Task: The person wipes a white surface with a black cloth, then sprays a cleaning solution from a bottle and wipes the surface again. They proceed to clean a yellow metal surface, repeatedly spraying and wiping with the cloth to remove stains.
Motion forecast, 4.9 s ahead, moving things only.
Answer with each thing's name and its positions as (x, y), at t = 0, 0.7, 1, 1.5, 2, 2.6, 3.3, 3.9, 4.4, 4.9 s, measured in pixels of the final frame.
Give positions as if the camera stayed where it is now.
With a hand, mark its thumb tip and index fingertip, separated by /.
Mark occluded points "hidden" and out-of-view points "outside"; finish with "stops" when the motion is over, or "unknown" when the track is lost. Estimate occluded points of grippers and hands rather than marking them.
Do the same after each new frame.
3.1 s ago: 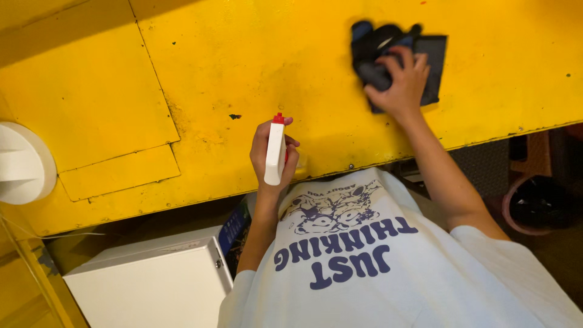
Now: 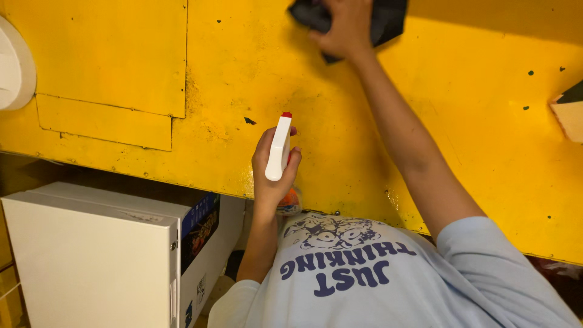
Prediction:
black cleaning cloth: (351, 20) (331, 68) (412, 52) (429, 150) (444, 180) (501, 215) outside (503, 202) (462, 167) (447, 152)
spray bottle with white head and red nozzle: (281, 162) (276, 149) (267, 153) (299, 156) (364, 178) (403, 188) (429, 205) (410, 201) (382, 198) (371, 202)
left hand: (294, 149)/(290, 130) (289, 137)/(285, 115) (280, 141)/(276, 120) (316, 150)/(321, 128) (379, 175)/(395, 156) (417, 185)/(436, 166) (457, 205)/(457, 197) (428, 202)/(437, 188) (400, 193)/(409, 177) (391, 196)/(396, 181)
right hand: (310, 32)/(318, 2) (307, 109)/(306, 79) (376, 65)/(389, 44) (382, 158)/(399, 144) (387, 180)/(407, 167) (438, 210)/(459, 203) (522, 220)/(543, 221) (422, 194)/(445, 183) (390, 175)/(411, 156) (369, 154)/(394, 134)

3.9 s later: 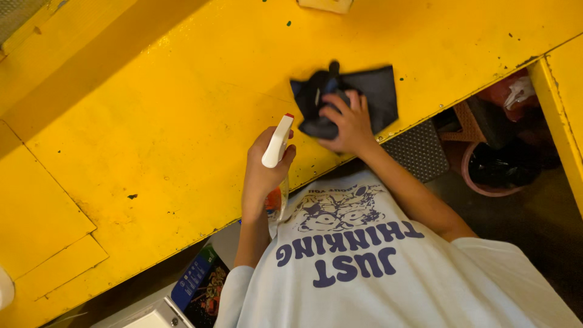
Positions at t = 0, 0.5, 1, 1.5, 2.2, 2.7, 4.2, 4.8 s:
black cleaning cloth: (344, 100) (295, 101) (270, 102) (253, 88) (222, 162) (186, 172) (81, 251) (123, 227)
spray bottle with white head and red nozzle: (277, 159) (248, 176) (244, 185) (230, 194) (223, 248) (175, 294) (63, 296) (75, 305)
left hand: (292, 148)/(289, 133) (262, 160)/(255, 144) (256, 168)/(247, 155) (238, 177)/(225, 164) (226, 230)/(215, 224) (175, 278)/(156, 278) (50, 283)/(35, 292) (69, 284)/(50, 290)
right hand: (321, 137)/(325, 115) (288, 142)/(285, 117) (259, 141)/(258, 112) (248, 117)/(244, 92) (250, 183)/(232, 166) (210, 159)/(196, 152) unknown

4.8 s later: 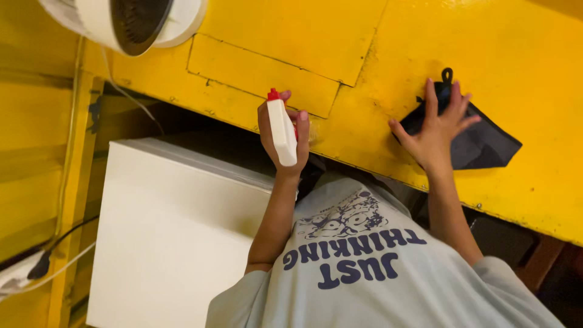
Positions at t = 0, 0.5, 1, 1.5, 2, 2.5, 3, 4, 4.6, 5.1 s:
black cleaning cloth: (455, 132) (444, 63) (463, 33) (484, 71) (397, 32) (410, 51) (414, 73) (365, 97) (318, 95) (255, 53)
spray bottle with white head and red nozzle: (284, 133) (322, 147) (308, 136) (318, 134) (304, 144) (291, 139) (283, 147) (255, 153) (247, 142) (253, 134)
left hand: (304, 110)/(285, 96) (342, 135)/(333, 115) (329, 120)/(318, 103) (339, 117)/(331, 111) (321, 128)/(316, 115) (307, 125)/(301, 109) (298, 134)/(292, 119) (264, 133)/(251, 118) (256, 123)/(244, 110) (260, 118)/(249, 105)
right hand: (388, 123)/(429, 82) (381, 77)/(415, 37) (396, 51)/(437, 10) (429, 83)/(468, 52) (350, 69)/(362, 34) (356, 77)/(381, 35) (365, 97)/(388, 57) (350, 128)/(345, 95) (320, 134)/(306, 103) (262, 97)/(246, 69)

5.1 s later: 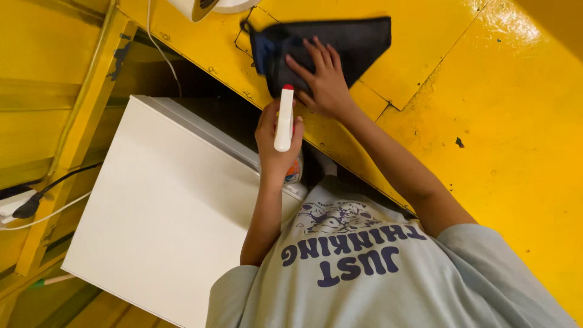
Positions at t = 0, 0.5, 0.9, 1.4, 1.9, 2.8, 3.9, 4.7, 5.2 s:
black cleaning cloth: (317, 53) outside (415, 19) (423, 76) (441, 81) (507, 71) (516, 125) (434, 172) (448, 183)
spray bottle with white head and red nozzle: (286, 132) (297, 120) (285, 127) (301, 117) (359, 108) (400, 122) (404, 150) (389, 166) (385, 194)
left hand: (298, 118)/(291, 102) (310, 106)/(304, 88) (298, 111)/(292, 94) (315, 104)/(310, 85) (376, 97)/(376, 75) (418, 117)/(425, 97) (425, 149)/(437, 126) (409, 166)/(421, 145) (404, 197)/(416, 182)
right hand: (298, 91)/(291, 58) (313, 6)/outside (381, 26)/outside (394, 98)/(394, 68) (413, 101)/(416, 72) (470, 59)/(491, 35) (489, 108)/(508, 89) (401, 184)/(410, 162) (417, 184)/(431, 165)

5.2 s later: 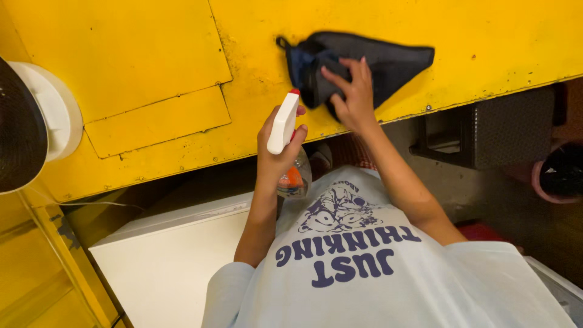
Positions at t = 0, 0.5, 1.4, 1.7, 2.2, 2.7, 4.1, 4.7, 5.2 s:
black cleaning cloth: (355, 71) (502, 52) (313, 52) (404, 33) (410, 50) (408, 72) outside outside outside
spray bottle with white head and red nozzle: (287, 141) (307, 120) (274, 138) (270, 140) (280, 125) (317, 85) (376, 42) (386, 36) (390, 28)
left hand: (304, 127)/(298, 107) (325, 101)/(318, 97) (284, 115)/(271, 99) (280, 120)/(267, 104) (292, 105)/(280, 88) (335, 65)/(327, 35) (397, 25)/(394, 4) (407, 18)/outside (408, 10)/outside
right hand: (336, 98)/(327, 74) (492, 44)/(496, 20) (304, 86)/(287, 65) (382, 56)/(370, 33) (396, 81)/(377, 61) (398, 111)/(380, 88) outside outside (429, 17)/outside

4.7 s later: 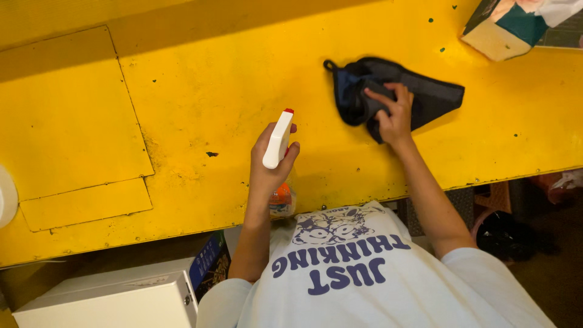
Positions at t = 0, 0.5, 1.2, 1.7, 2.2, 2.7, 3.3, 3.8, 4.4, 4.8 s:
black cleaning cloth: (394, 96) (349, 103) (382, 57) (380, 59) (383, 82) (374, 68) (390, 90) (415, 96) (371, 112) (344, 73)
spray bottle with white head and red nozzle: (279, 158) (279, 153) (265, 165) (282, 167) (343, 176) (318, 175) (309, 174) (322, 170) (314, 172) (312, 158)
left hand: (296, 144)/(291, 128) (295, 140)/(291, 122) (279, 150)/(272, 134) (298, 154)/(293, 136) (360, 184)/(368, 162) (333, 177)/(331, 149) (325, 175)/(322, 150) (336, 171)/(342, 146) (327, 174)/(329, 151) (325, 160)/(328, 134)
right hand: (378, 113)/(369, 91) (338, 125)/(323, 106) (378, 61)/(388, 37) (377, 91)/(381, 77) (391, 149)/(374, 135) (340, 65)/(342, 46) (408, 141)/(406, 133) (424, 112)/(441, 104) (344, 127)/(378, 101) (316, 96)/(335, 55)

